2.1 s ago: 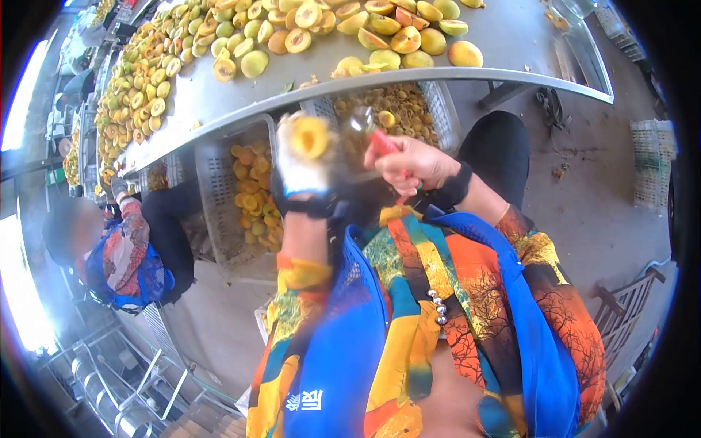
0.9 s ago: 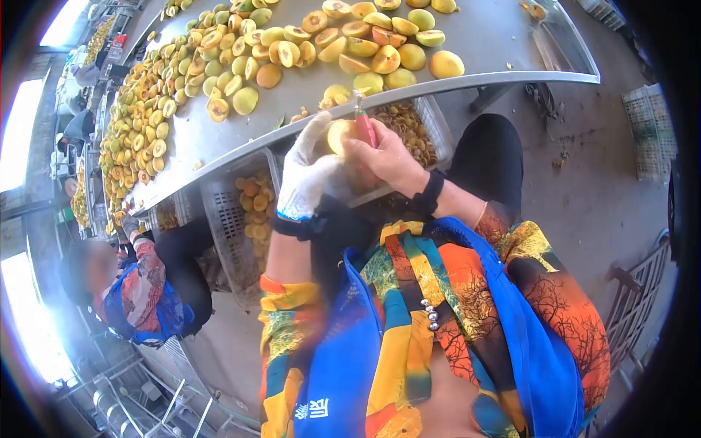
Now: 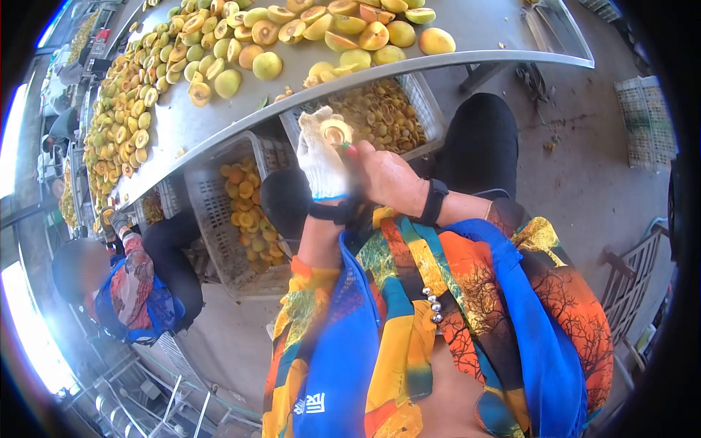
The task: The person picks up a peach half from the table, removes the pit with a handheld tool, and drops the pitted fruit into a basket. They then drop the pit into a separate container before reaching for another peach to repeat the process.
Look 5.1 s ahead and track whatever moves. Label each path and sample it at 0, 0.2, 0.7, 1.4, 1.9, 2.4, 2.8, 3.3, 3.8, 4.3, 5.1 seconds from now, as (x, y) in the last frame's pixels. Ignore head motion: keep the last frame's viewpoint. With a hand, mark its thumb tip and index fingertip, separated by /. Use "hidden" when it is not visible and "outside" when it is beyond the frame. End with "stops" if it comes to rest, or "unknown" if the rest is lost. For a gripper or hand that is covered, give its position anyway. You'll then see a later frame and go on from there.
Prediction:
red-handled pitting tool: (349, 150) (351, 159) (354, 144) (357, 157) (361, 165) (366, 141) (370, 151) (362, 110) (353, 134) (355, 149) (365, 164)
yellow peach half: (335, 135) (331, 144) (333, 130) (340, 139) (347, 144) (242, 169) hidden hidden hidden hidden hidden
yellow-green peach half: (267, 66) (267, 66) (267, 66) (267, 66) (267, 66) (267, 66) (267, 61) (284, 115) (321, 139) (331, 138) (347, 150)
left hand: (302, 120)/(324, 115) (300, 113)/(331, 123) (295, 116)/(323, 107) (316, 107)/(342, 115) (325, 108)/(356, 125) (232, 148)/(234, 150) (271, 74)/(262, 53) (255, 86)/(303, 95) (288, 126)/(314, 118) (298, 122)/(326, 115) (333, 111)/(357, 123)
right hand: (363, 174)/(364, 159) (367, 181)/(366, 165) (363, 162)/(367, 151) (358, 176)/(358, 164) (368, 196)/(359, 191) (377, 159)/(370, 154) (380, 164)/(381, 153) (354, 132)/(355, 102) (351, 148)/(353, 127) (359, 164)/(362, 147) (374, 180)/(373, 165)

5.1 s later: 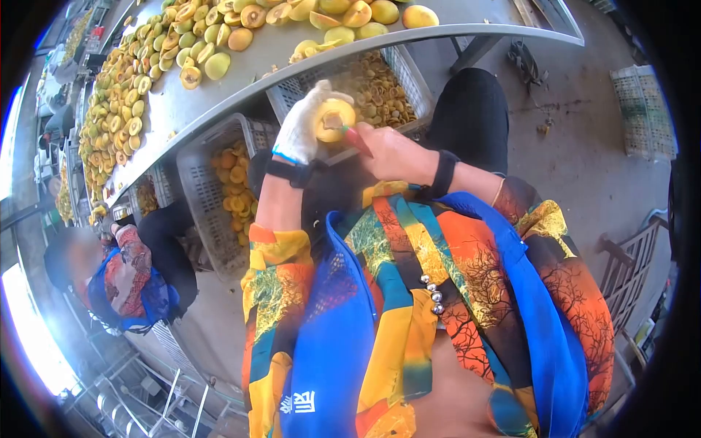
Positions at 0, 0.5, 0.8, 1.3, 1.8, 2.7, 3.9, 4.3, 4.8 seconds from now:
red-handled pitting tool: (354, 137) (351, 142) (343, 146) (342, 151) (334, 152) (359, 90) (339, 112) (337, 131) (341, 139)
yellow-green peach half: (333, 119) (335, 126) (329, 123) (320, 135) (315, 132) hidden hidden hidden hidden
pale yellow peach half: (307, 50) (307, 50) (307, 50) (307, 50) (307, 50) (307, 50) (284, 110) (311, 118) (317, 123)
left hand: (321, 84)/(346, 97) (317, 97)/(336, 102) (313, 100)/(329, 104) (311, 103)/(329, 110) (317, 107)/(318, 109) (256, 102)/(256, 93) (243, 98)/(283, 85) (268, 98)/(312, 96) (297, 81)/(328, 104)
right hand: (363, 153)/(363, 139) (351, 164)/(357, 148) (342, 175)/(344, 170) (347, 177)/(342, 170) (340, 171)/(334, 170) (358, 100)/(363, 90) (338, 128)/(340, 109) (340, 139)/(347, 131) (354, 151)/(350, 139)

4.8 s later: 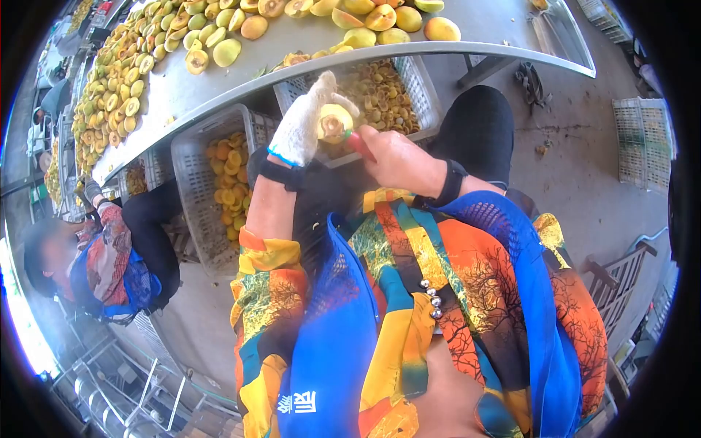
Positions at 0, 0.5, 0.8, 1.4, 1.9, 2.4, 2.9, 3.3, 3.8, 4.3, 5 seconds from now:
red-handled pitting tool: (356, 142) (357, 149) (357, 146) (364, 107) (383, 110) (401, 86) (386, 80) (356, 98) (355, 124) (360, 132) (364, 122)
pale yellow peach half: (333, 123) (341, 127) (343, 123) (275, 112) hidden hidden hidden hidden hidden hidden hidden
yellow peach half: (346, 19) (346, 19) (346, 19) (346, 19) (346, 19) (350, 58) (354, 95) (323, 96) (329, 105) (348, 108) (352, 98)
left hand: (320, 76)/(346, 104) (322, 88)/(347, 107) (320, 84)/(351, 105) (242, 94)/(273, 89) (287, 29)/(267, 34) (344, 45)/(341, 39) (341, 81)/(344, 71) (292, 80)/(317, 68) (289, 83)/(325, 83) (333, 69)/(357, 91) (319, 64)/(355, 75)
right hand: (367, 156)/(364, 143) (358, 169)/(353, 157) (364, 177)/(355, 172) (364, 127)/(358, 122) (378, 127)/(387, 117) (390, 103)/(396, 78) (365, 94)/(367, 81) (345, 112)/(354, 88) (354, 141)/(359, 119) (367, 152)/(373, 143) (368, 145)/(372, 130)

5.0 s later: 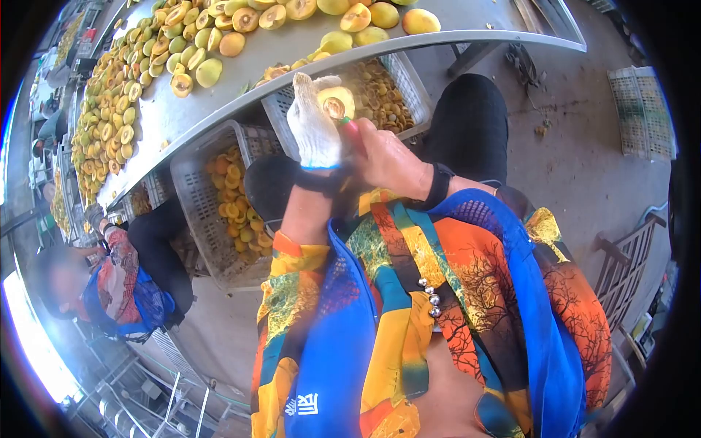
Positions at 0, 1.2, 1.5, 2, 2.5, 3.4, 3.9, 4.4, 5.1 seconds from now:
red-handled pitting tool: (350, 128) (340, 104) (343, 127) (348, 126) (354, 134) (349, 136) (354, 132) (365, 129) (341, 104)
yellow peach half: (335, 106) (316, 104) (317, 110) (334, 107) (331, 111) (327, 106) hidden hidden hidden
yellow-green peach half: (336, 43) (336, 43) (336, 43) (336, 43) (336, 43) (336, 43) (336, 43) (315, 40) (314, 117)
left hand: (297, 78)/(335, 82) (286, 92)/(304, 76) (283, 96)/(309, 90) (300, 97)/(321, 88) (313, 78)/(340, 88) (298, 80)/(323, 85) (235, 101)/(220, 101) (319, 37)/(307, 24) (275, 103)/(300, 91)
right hand: (357, 151)/(360, 135) (331, 111)/(343, 117) (342, 141)/(353, 131) (348, 144)/(359, 135) (359, 155)/(356, 143) (358, 166)/(347, 165) (362, 147)/(365, 134) (366, 146)/(371, 133) (327, 123)/(332, 108)

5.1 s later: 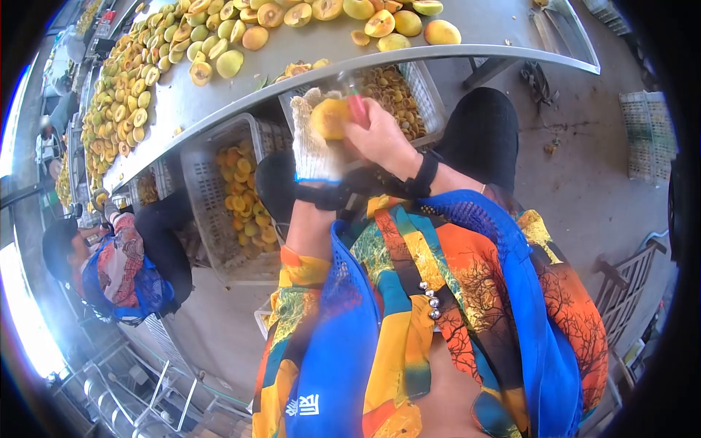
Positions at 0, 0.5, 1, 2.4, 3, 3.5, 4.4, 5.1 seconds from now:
red-handled pitting tool: (357, 108) (350, 141) (356, 147) (405, 130) (388, 56) (363, 100) (357, 130) (363, 135)
yellow-orange peach half: (379, 24) (379, 24) (379, 24) (381, 14) (360, 62) (328, 90) (346, 103) (350, 102)
left hand: (294, 102)/(318, 92) (300, 101)/(319, 99) (324, 93)/(341, 104) (395, 28)/(376, 18) (355, 84)/(333, 34) (294, 71)/(312, 66) (327, 73)/(348, 79) (330, 74)/(346, 80)
right hand: (343, 126)/(348, 111) (356, 163)/(361, 149) (367, 167)/(361, 162) (404, 146)/(410, 141) (363, 64)/(362, 68) (354, 119)/(371, 108) (359, 152)/(359, 142) (366, 172)/(356, 164)

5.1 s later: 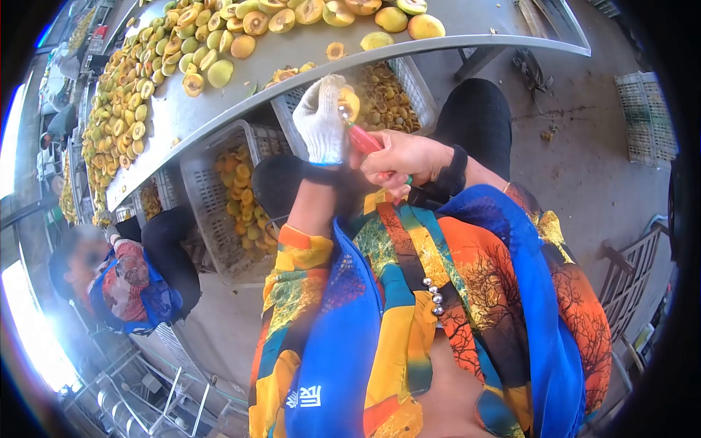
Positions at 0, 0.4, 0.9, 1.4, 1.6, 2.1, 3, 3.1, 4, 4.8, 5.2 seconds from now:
red-handled pitting tool: (361, 137) (363, 122) (369, 145) (361, 113) (354, 78) (362, 93) (359, 142) (356, 141) (350, 139) (369, 141) (378, 143)
yellow-orange peach half: (346, 105) (235, 140) hidden hidden hidden hidden hidden hidden hidden hidden hidden
green-skinned peach half: (220, 73) (220, 73) (224, 66) (230, 72) (286, 89) (317, 106) (346, 120) (341, 120) (345, 112) hidden hidden
left hand: (325, 78)/(341, 82) (213, 130)/(226, 124) (233, 71)/(215, 59) (215, 72)/(232, 73) (246, 67)/(290, 69) (281, 99)/(315, 83) (332, 100)/(348, 99) (326, 95)/(346, 98) (322, 85)/(345, 84) (226, 73)/(212, 66) (252, 51)/(244, 49)
right hand: (367, 174)/(356, 166) (367, 143)/(362, 135) (374, 159)/(377, 146) (357, 129)/(360, 109) (338, 102)/(344, 72) (349, 112)/(364, 99) (364, 153)/(367, 144) (361, 151)/(364, 143) (356, 172)/(344, 169) (375, 154)/(381, 149) (378, 156)/(384, 150)

